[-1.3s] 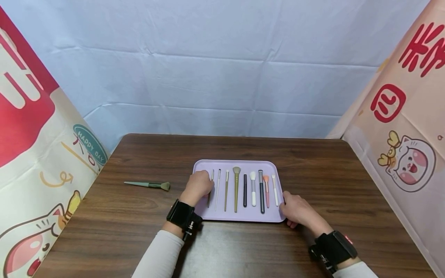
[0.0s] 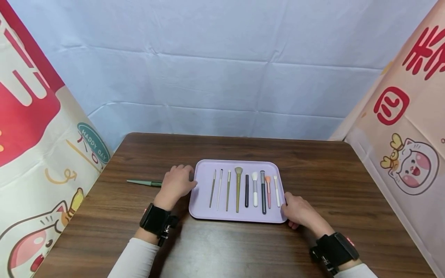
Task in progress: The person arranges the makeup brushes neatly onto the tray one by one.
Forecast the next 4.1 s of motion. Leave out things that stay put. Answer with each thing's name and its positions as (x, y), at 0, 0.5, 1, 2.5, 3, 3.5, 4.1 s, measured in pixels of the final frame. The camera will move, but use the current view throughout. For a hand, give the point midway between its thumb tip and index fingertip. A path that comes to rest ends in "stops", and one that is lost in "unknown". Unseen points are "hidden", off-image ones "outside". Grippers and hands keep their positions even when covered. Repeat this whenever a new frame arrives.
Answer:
large dark green makeup brush: (150, 184) (150, 184) (150, 184) (151, 183) (152, 183) (155, 181) (160, 181)
left hand: (199, 178) (184, 180) (168, 181) (159, 184) (159, 185) (161, 181) (166, 182)

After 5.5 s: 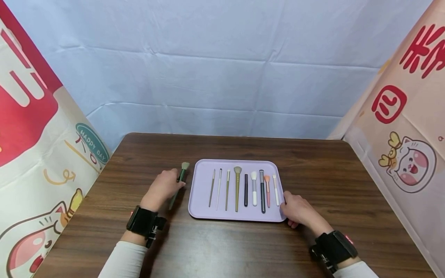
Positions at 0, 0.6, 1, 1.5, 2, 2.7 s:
large dark green makeup brush: (178, 185) (188, 186) (193, 185) (197, 185) (200, 185) (201, 185)
left hand: (186, 183) (195, 182) (200, 181) (204, 180) (206, 181) (207, 182)

